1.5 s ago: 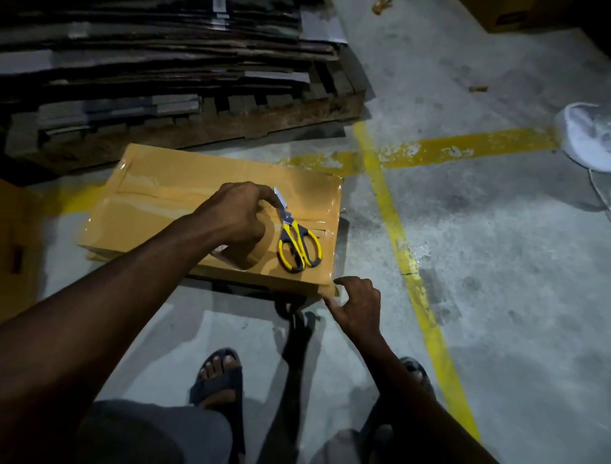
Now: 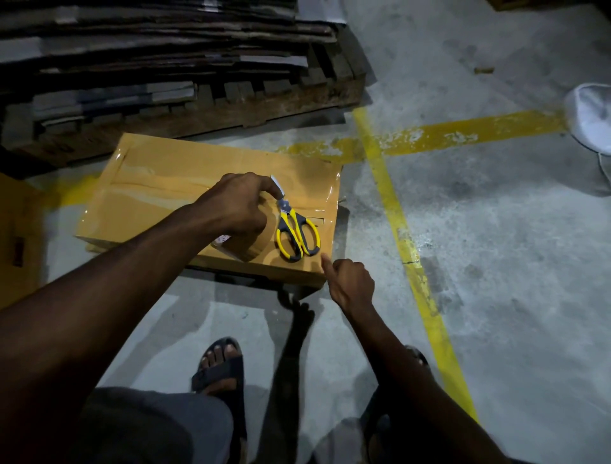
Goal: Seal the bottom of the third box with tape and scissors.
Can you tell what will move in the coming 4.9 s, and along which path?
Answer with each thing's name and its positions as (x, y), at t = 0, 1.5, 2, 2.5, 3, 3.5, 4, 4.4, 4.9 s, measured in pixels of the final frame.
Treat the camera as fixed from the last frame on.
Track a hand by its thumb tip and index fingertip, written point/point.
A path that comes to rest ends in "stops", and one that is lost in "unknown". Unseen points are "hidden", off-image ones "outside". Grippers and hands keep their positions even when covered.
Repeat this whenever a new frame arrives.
roll of brown packing tape: (246, 232) (215, 357) (223, 355) (254, 339) (256, 321) (331, 281) (439, 240) (455, 248) (448, 251)
yellow and black scissors: (293, 224) (323, 285) (339, 295) (338, 296) (335, 287) (409, 311) (461, 280) (464, 286) (461, 287)
left hand: (258, 219)/(281, 189) (229, 362)/(236, 275) (239, 356)/(253, 281) (260, 351)/(274, 275) (266, 326)/(278, 272) (335, 255)/(353, 242) (442, 236)/(441, 221) (462, 257)/(459, 245) (438, 254)/(445, 242)
right hand: (324, 254)/(335, 276) (348, 344)/(325, 266) (386, 347)/(334, 280) (387, 343)/(338, 275) (380, 337)/(339, 271) (349, 272)/(356, 276) (448, 255)/(464, 257) (457, 265)/(464, 268) (456, 264)/(453, 263)

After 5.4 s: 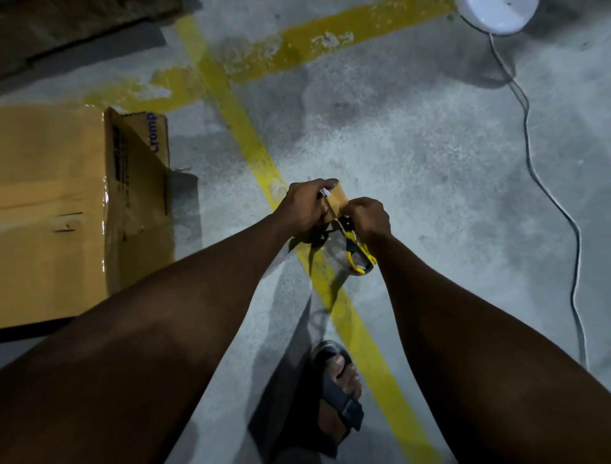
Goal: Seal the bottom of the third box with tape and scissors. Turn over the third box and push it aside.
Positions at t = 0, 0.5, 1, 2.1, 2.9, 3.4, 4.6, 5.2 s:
brown Crompton cardboard box: (48, 213) (48, 213) (48, 213) (86, 225) (66, 201) (79, 203) (68, 241) (111, 250)
yellow and black scissors: (353, 246) (355, 247) hidden (359, 235) stops
left hand: (319, 207)/(328, 184) (322, 215)/(324, 184) (125, 166)/(104, 87) outside outside outside outside outside
right hand: (340, 209)/(338, 211) (347, 195)/(358, 193) (108, 68)/(147, 48) (40, 156)/(90, 121) (56, 198)/(148, 190) (48, 99)/(138, 107) outside outside

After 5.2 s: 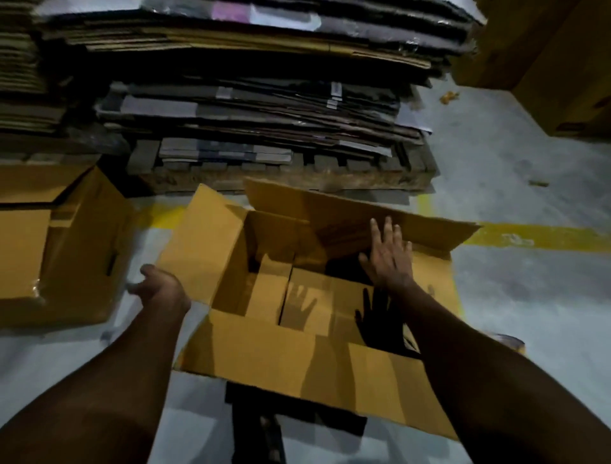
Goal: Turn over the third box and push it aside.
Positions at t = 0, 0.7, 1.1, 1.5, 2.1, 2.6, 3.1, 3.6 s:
brown Crompton cardboard box: (320, 301) (340, 304) (350, 295) (347, 294) (349, 296) (342, 293) (258, 238) outside
left hand: (148, 268)/(147, 274) (234, 306)/(213, 294) (236, 276)/(223, 285) (293, 312)/(286, 278) (266, 268)/(249, 255) (270, 259)/(247, 238) (116, 222)/(78, 194) unknown
right hand: (361, 248)/(377, 216) (402, 263)/(419, 248) (410, 281)/(429, 252) (388, 298)/(403, 244) (380, 265)/(382, 267) (426, 287)/(452, 286) (371, 194)/(401, 188) outside

